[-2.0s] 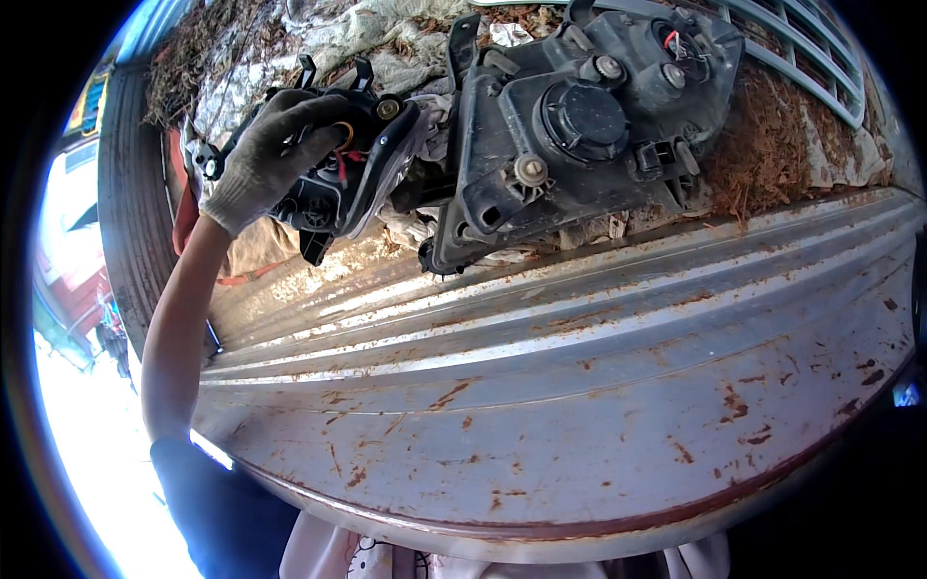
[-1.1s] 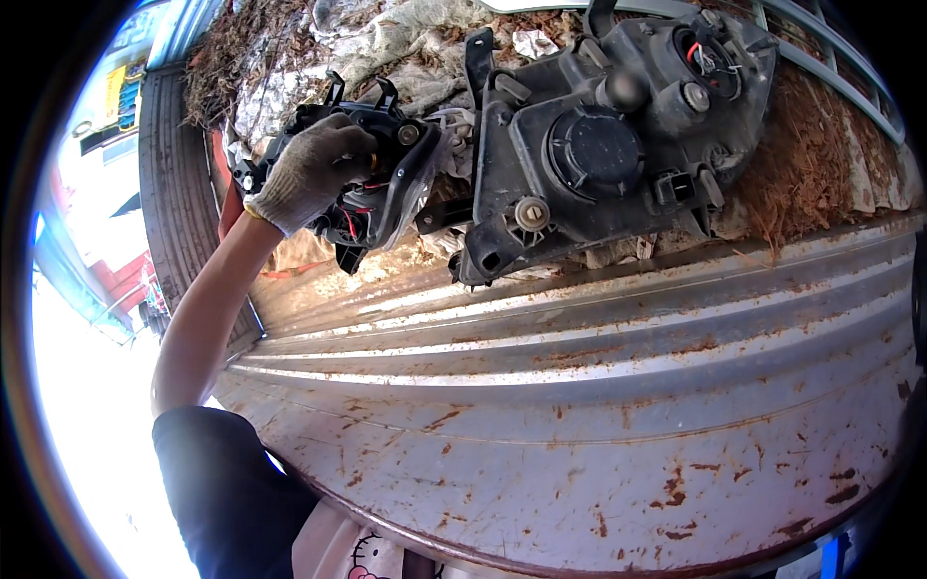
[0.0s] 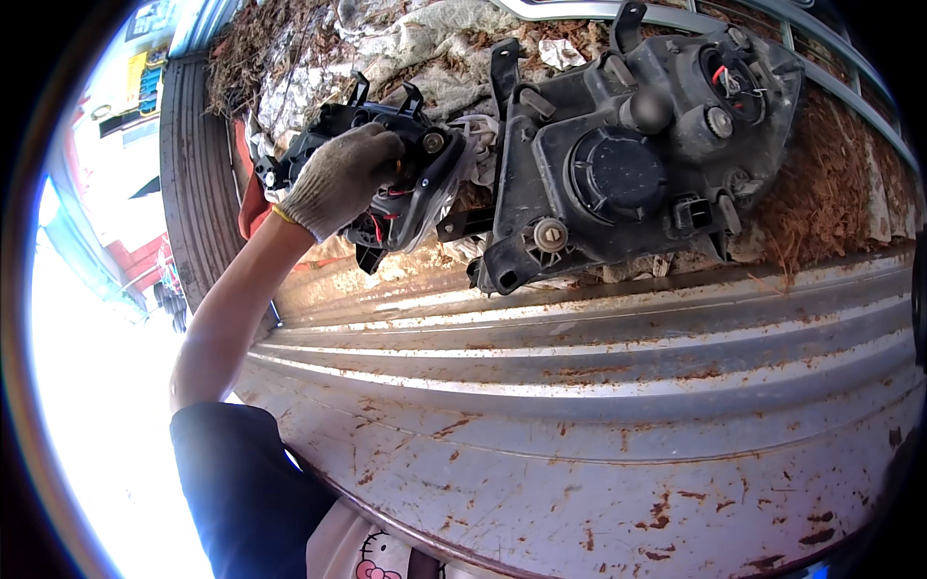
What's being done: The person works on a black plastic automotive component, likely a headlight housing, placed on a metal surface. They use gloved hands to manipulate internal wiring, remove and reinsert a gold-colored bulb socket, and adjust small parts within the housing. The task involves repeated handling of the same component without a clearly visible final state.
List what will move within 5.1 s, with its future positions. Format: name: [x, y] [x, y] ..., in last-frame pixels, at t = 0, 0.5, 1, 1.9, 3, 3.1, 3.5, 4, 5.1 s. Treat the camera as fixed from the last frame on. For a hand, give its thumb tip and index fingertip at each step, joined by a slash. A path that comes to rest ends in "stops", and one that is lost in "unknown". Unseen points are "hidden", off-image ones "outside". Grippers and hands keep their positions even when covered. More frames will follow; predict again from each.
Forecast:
left hand: [393, 171]/[395, 157] [384, 178]/[391, 151] [399, 194]/[398, 149] [426, 228]/[382, 155] [425, 226]/[394, 165] [423, 229]/[388, 167] [422, 224]/[384, 165] [413, 201]/[383, 164] [431, 193]/[409, 168]
right hand: [810, 217]/[825, 232] [811, 220]/[829, 242] [845, 230]/[866, 263] [393, 148]/[433, 129] [397, 155]/[433, 141] [384, 167]/[422, 140] [426, 163]/[413, 143] [424, 156]/[416, 149] [457, 137]/[440, 129]

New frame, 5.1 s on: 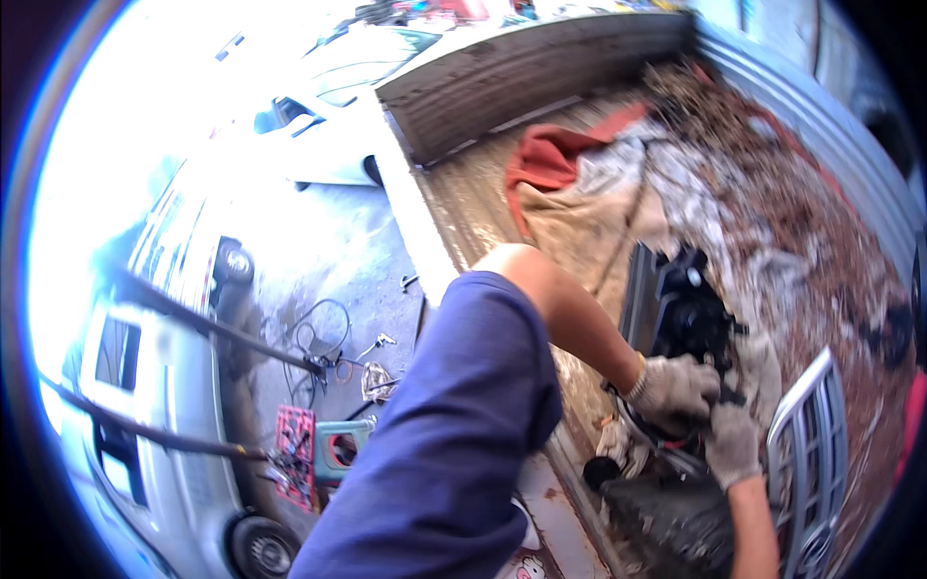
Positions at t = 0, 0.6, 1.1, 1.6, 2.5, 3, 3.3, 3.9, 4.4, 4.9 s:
black headlight housing: [681, 347] [683, 357] [692, 387] stops
bulb socket with red wires: [691, 437] [691, 437] [691, 437] [691, 437] [720, 401] stops
left hand: [676, 435]/[695, 416] [677, 427]/[701, 413] [690, 403]/[698, 406] [676, 417]/[698, 415] [708, 393]/[707, 391] stops
right hand: [703, 429]/[710, 419] [710, 428]/[709, 423] [705, 442]/[704, 435] [699, 438]/[700, 428] [705, 420]/[701, 409] [710, 414]/[705, 406] stops

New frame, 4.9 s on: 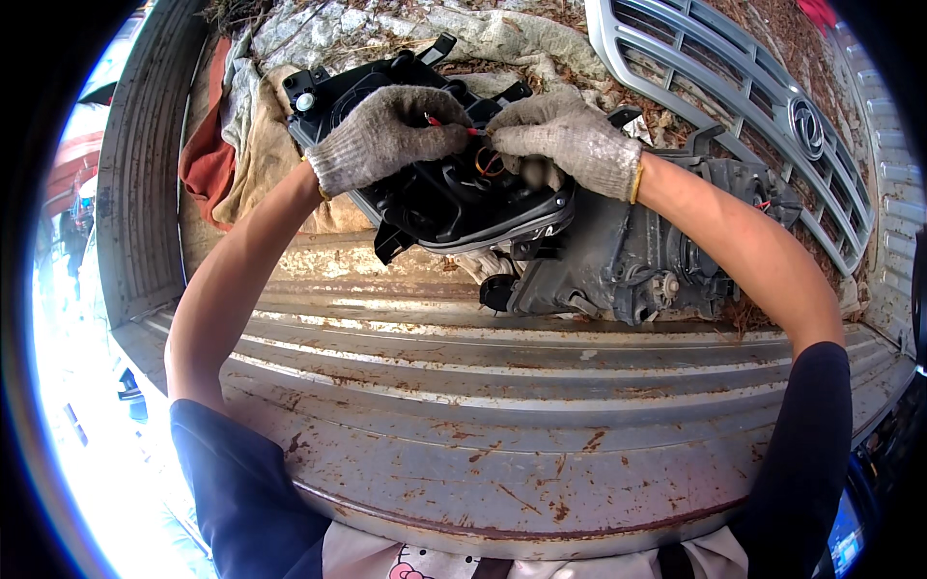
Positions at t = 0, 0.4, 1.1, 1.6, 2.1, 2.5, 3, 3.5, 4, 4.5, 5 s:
bulb socket with red wires: [475, 132] [463, 137] [472, 140] [470, 132] [469, 135] [483, 146] [504, 202] [476, 151] stops
left hand: [461, 138]/[464, 134] [455, 152]/[467, 134] [467, 133]/[473, 108] [454, 147]/[469, 122] [447, 151]/[478, 117] [463, 143]/[476, 126] [487, 209]/[508, 195] [455, 166]/[454, 155] [457, 165]/[450, 154] [457, 169]/[449, 157] [455, 164]/[455, 149]
right hand: [494, 141]/[490, 144] [495, 141]/[491, 146] [492, 143]/[491, 149] [491, 141]/[490, 147] [493, 141]/[494, 147] [495, 141]/[492, 145] [493, 137]/[489, 138] [499, 145]/[492, 144] [495, 157]/[489, 145] stops

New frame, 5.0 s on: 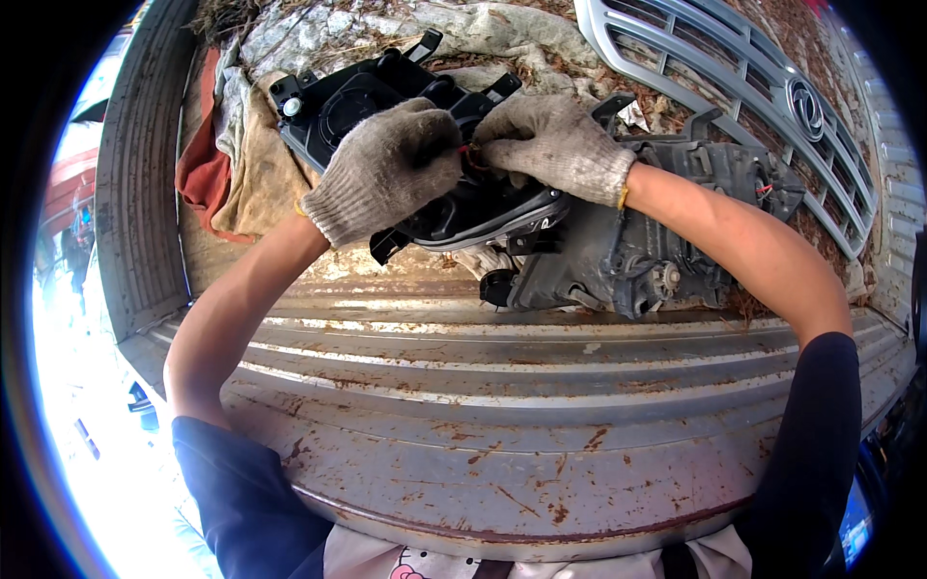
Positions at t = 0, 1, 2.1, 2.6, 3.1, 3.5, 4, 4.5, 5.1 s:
bulb socket with red wires: [466, 148] [462, 141] [463, 140] [469, 147] [466, 145] [465, 138] [463, 132] stops
left hand: [445, 161]/[445, 146] [442, 151]/[446, 139] [444, 150]/[442, 142] [450, 158]/[449, 150] [452, 148]/[452, 143] [452, 136]/[448, 134] [450, 128]/[449, 128] [450, 118]/[451, 127] [449, 123]/[444, 123]
right hand: [489, 157]/[482, 144] [486, 149]/[481, 147] [486, 148]/[481, 142] [486, 158]/[485, 149] [480, 151]/[476, 144] [467, 183]/[481, 175] [461, 176]/[478, 174] [482, 159]/[488, 155] [480, 165]/[490, 167]

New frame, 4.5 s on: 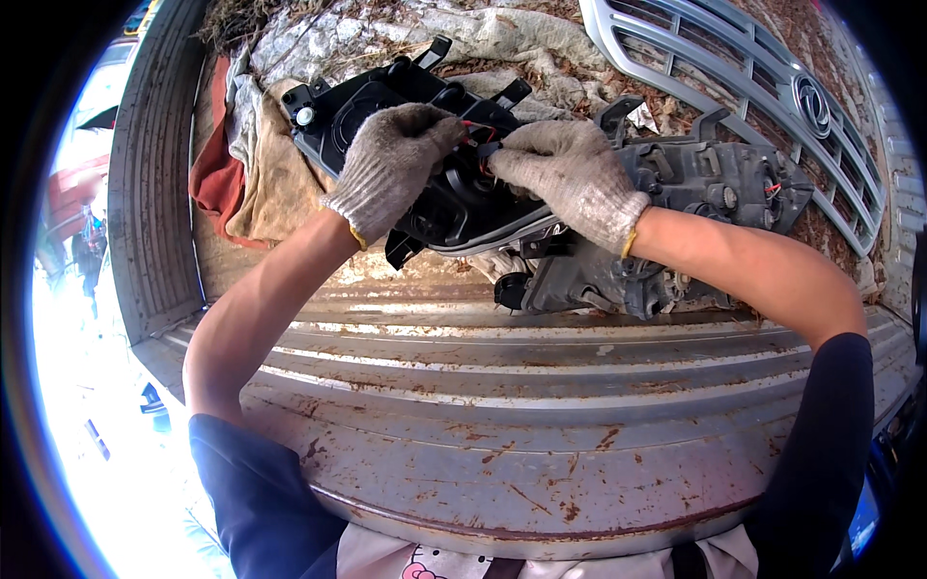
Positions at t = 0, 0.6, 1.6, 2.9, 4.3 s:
bulb socket with red wires: [482, 139] [477, 134] [477, 137] [484, 149] [492, 176]
left hand: [461, 124]/[462, 133] [460, 129]/[455, 130] [458, 139]/[453, 139] [473, 160]/[468, 149] [459, 173]/[464, 159]
right hand: [494, 165]/[499, 160] [491, 170]/[501, 172] [489, 166]/[490, 167] [493, 171]/[492, 167] [505, 188]/[502, 161]

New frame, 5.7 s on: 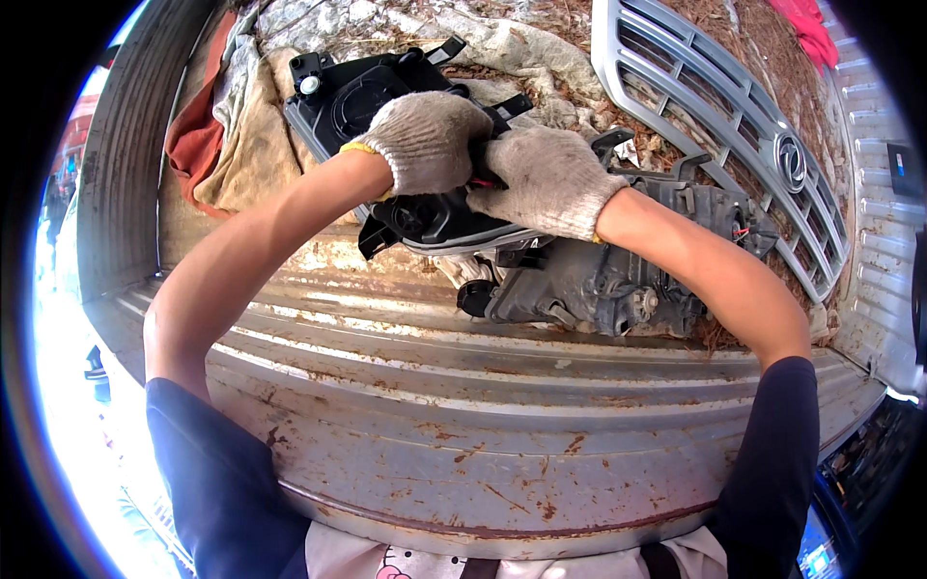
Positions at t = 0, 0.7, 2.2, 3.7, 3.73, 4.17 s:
left hand: [468, 165]/[470, 145] [470, 168]/[464, 153] [437, 213]/[465, 192] [451, 199]/[470, 184] [450, 200]/[471, 185] [455, 205]/[484, 187]
right hand: [478, 191]/[498, 176] [475, 191]/[492, 180] [495, 188]/[502, 179] [497, 193]/[495, 183] [499, 193]/[497, 183] [502, 177]/[507, 162]

